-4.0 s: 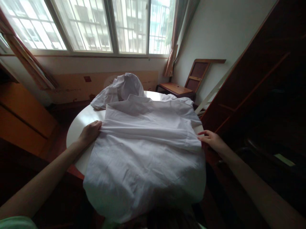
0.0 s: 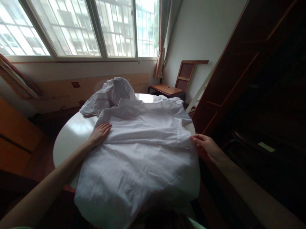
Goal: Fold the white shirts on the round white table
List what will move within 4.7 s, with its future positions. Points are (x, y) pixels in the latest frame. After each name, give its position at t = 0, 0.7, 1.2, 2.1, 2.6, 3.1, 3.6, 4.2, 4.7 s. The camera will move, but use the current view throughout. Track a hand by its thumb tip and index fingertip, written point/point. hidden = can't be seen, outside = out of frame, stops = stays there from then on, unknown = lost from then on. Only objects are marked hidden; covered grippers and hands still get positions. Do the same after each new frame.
left hand: (109, 129)/(111, 126) (109, 128)/(110, 125) (127, 136)/(126, 129) (150, 156)/(156, 145) (172, 153)/(175, 148) (179, 154)/(177, 154) (179, 148)/(177, 150) (180, 155)/(181, 153) (170, 151)/(173, 143)
right hand: (189, 138)/(191, 139) (192, 144)/(190, 143) (188, 135)/(192, 139) (174, 156)/(167, 143) (187, 132)/(185, 131) (192, 140)/(190, 136) (192, 136)/(187, 132) (190, 135)/(189, 132) (185, 142)/(183, 135)

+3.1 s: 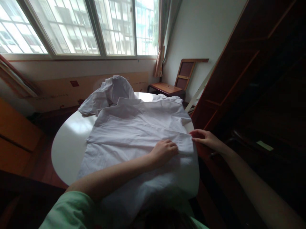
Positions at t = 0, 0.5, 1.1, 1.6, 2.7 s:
left hand: (178, 153)/(176, 153) (178, 147)/(176, 149) (179, 153)/(180, 152) (169, 149)/(172, 142) (89, 140)/(91, 141)
right hand: (191, 139)/(189, 135) (191, 135)/(186, 131) (189, 134)/(188, 131) (184, 141)/(182, 134) (191, 142)/(189, 141)

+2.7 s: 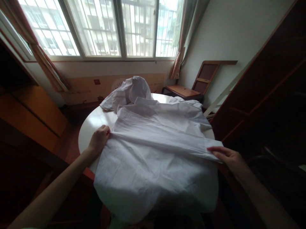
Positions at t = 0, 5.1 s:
left hand: (109, 133)/(110, 134) (121, 114)/(118, 111)
right hand: (212, 151)/(209, 150) (229, 179)/(211, 168)

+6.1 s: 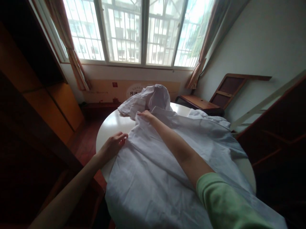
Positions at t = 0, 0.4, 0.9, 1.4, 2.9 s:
left hand: (125, 140)/(128, 141) (123, 141)/(125, 140) (126, 141)/(128, 142) (128, 141)/(135, 133) (138, 126)/(137, 127)

